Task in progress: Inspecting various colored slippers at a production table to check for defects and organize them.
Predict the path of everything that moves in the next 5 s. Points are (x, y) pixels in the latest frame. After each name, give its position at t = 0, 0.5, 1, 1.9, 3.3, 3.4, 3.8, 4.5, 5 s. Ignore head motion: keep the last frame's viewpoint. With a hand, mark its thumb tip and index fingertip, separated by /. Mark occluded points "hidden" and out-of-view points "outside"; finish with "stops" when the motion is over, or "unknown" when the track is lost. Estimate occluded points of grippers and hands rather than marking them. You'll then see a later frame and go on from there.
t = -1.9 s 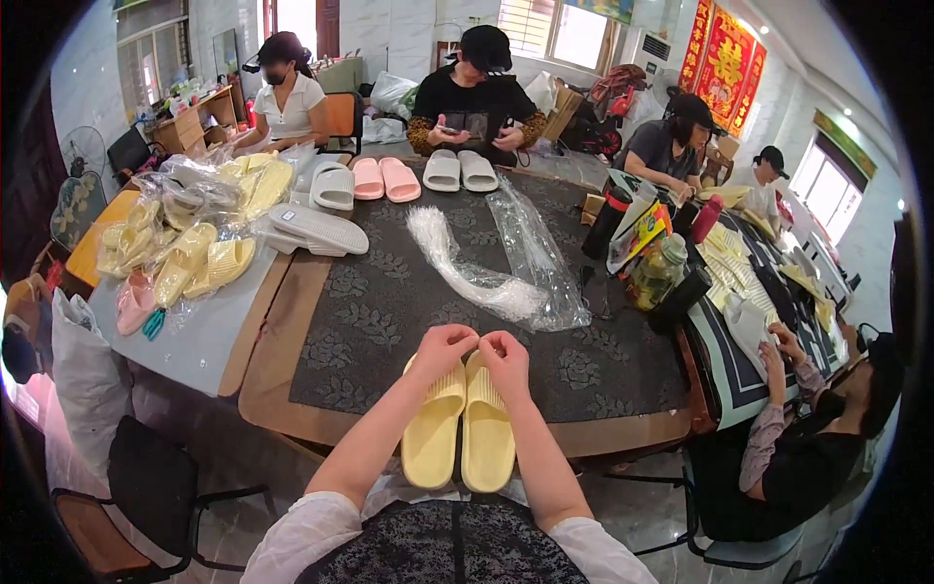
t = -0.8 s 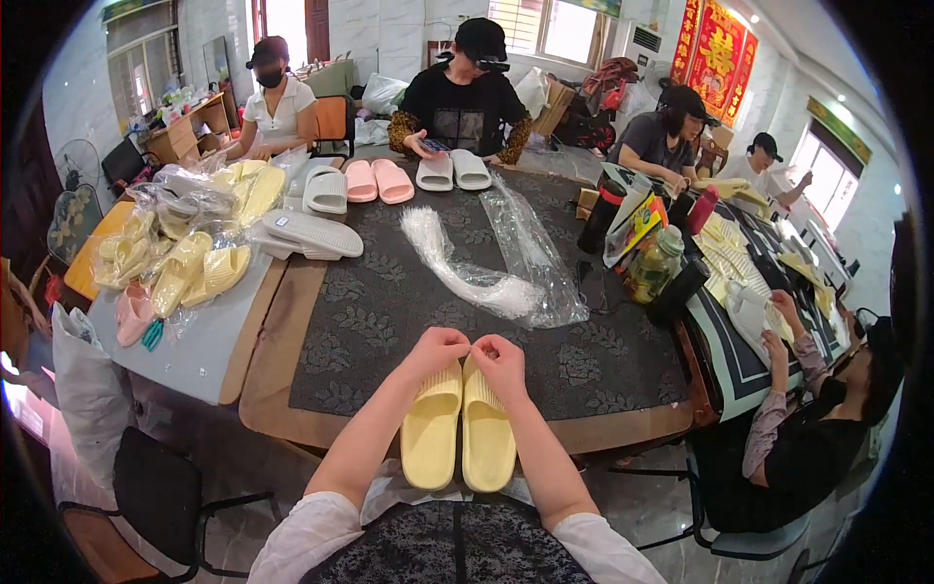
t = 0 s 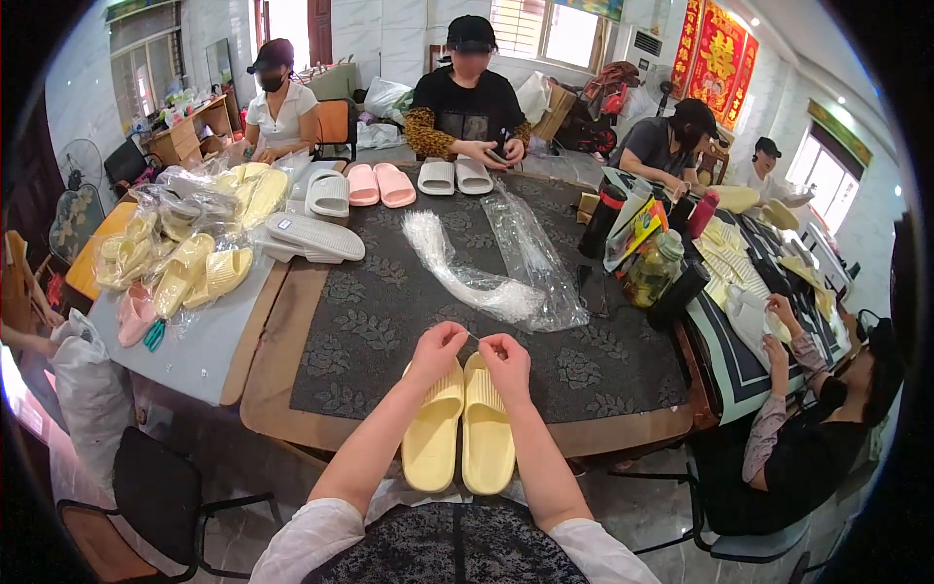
pair of yellow slippers: (458, 426) (458, 426) (458, 426) (458, 426) (458, 426) (458, 426) (463, 410) (537, 402) (630, 386)
light grey slipper: (315, 237) (315, 237) (315, 237) (315, 237) (315, 237) (315, 237) (315, 237) (371, 299) (473, 367)
light grey slipper: (298, 251) (298, 251) (298, 251) (298, 251) (298, 251) (298, 251) (298, 251) (341, 290) (468, 421)
left hand: (466, 338)/(464, 336) (469, 340)/(467, 339) (468, 340)/(466, 338) (467, 338)/(465, 337) (437, 316)/(438, 313) (411, 303)/(406, 299) (321, 255)/(300, 262) (358, 305)/(339, 298) (470, 391)/(460, 356)
right hand: (482, 345)/(483, 343) (483, 344)/(484, 343) (482, 346)/(483, 343) (486, 343)/(487, 342) (492, 355)/(497, 355) (485, 389)/(490, 388) (473, 436)/(496, 425) (544, 414)/(553, 418) (622, 386)/(646, 370)

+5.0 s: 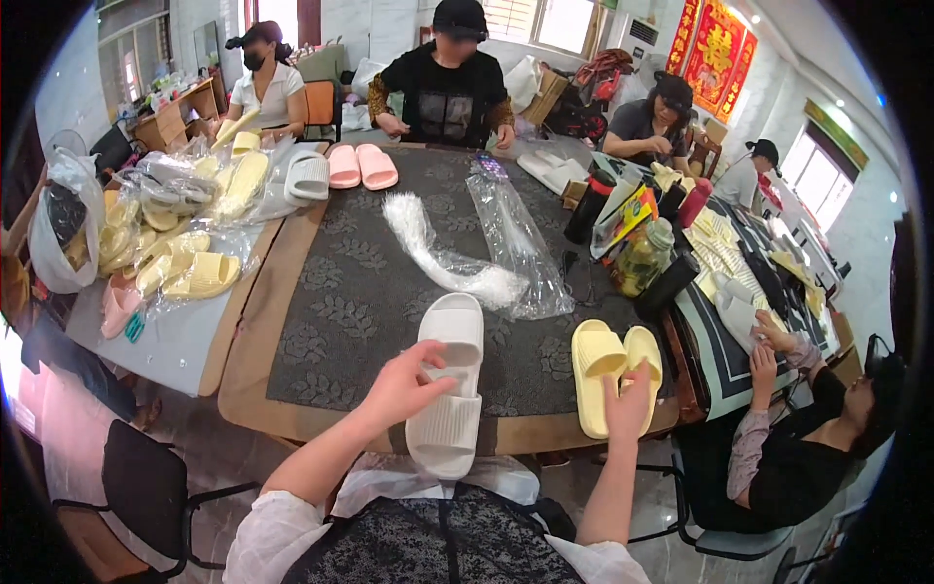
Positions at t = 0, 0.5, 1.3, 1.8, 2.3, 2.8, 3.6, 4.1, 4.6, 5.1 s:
pair of yellow slippers: (616, 380) (760, 335) stops
light grey slipper: (451, 358) (441, 359) (421, 397) (440, 400) (441, 399) (441, 399) (436, 400) (436, 404) (444, 400) (444, 400)
light grey slipper: (444, 416) (453, 418) (489, 400) (494, 390) stops
thin plastic tie: hidden hidden hidden hidden (527, 306) (675, 368) (462, 396) (473, 425) (450, 377) (452, 379)
left hand: (448, 381)/(439, 345) (450, 350)/(448, 310) (424, 381)/(436, 345) (441, 381)/(450, 350) (437, 380)/(447, 349) (438, 381)/(446, 349) (451, 397)/(453, 393) (442, 363)/(439, 348) (449, 349)/(444, 348) (440, 344)/(443, 340)
right hand: (608, 378)/(633, 362) (429, 430)/(443, 394) (505, 395)/(498, 392) (520, 308)/(523, 298) (538, 300)/(534, 301) (721, 376)/(698, 383) (470, 407)/(469, 397) (474, 430)/(481, 430) (450, 384)/(461, 391) (450, 389)/(454, 387)

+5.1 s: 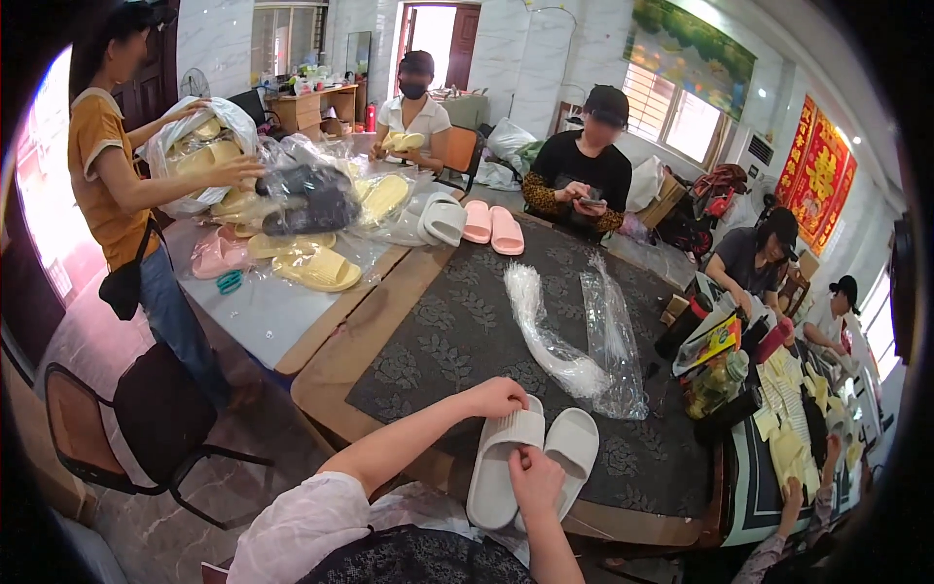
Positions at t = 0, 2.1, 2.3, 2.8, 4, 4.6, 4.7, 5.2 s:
light grey slipper: (565, 460) (563, 468) (560, 476) (560, 474) (551, 481) stops
thin plastic tie: (521, 445) (560, 441) (556, 451) (555, 450) (568, 417) (560, 408) (565, 402) (556, 396)
left hand: (522, 412)/(524, 409) (567, 406)/(568, 406) (569, 426)/(568, 426) (569, 435)/(566, 436) (561, 418)/(560, 416) (557, 399)/(561, 397) (555, 396)/(560, 394) (550, 391)/(554, 387)
right hand: (518, 453)/(521, 453) (548, 480)/(545, 485) (550, 466)/(545, 472) (550, 464)/(547, 464) (573, 422)/(574, 420) (563, 417)/(564, 417) (567, 412)/(567, 412) (561, 405)/(561, 402)

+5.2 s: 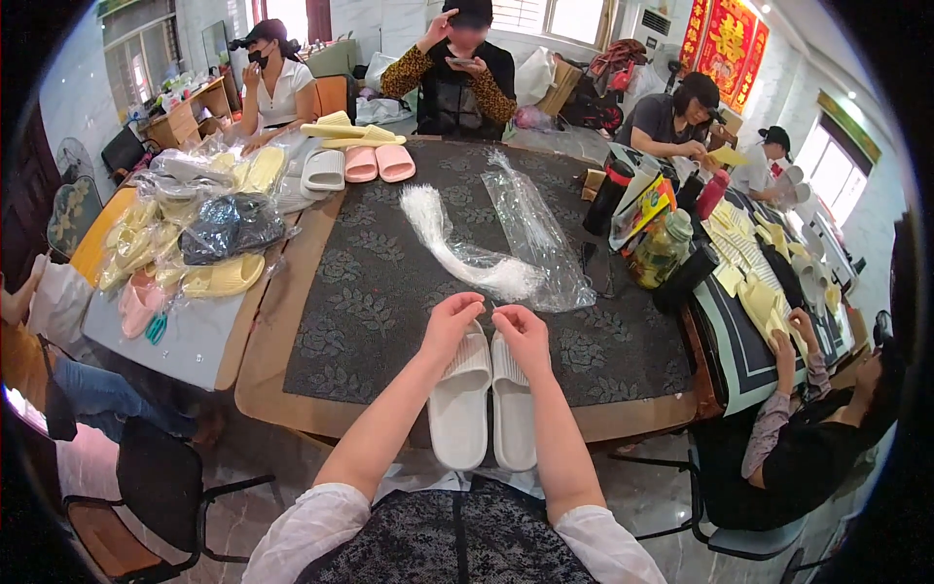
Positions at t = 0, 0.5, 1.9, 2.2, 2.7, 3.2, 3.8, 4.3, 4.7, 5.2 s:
left hand: (480, 306)/(484, 300) (483, 307)/(488, 304) (487, 312)/(491, 313) (490, 316)/(493, 317) (491, 314)/(494, 315) (487, 312)/(491, 312) stops

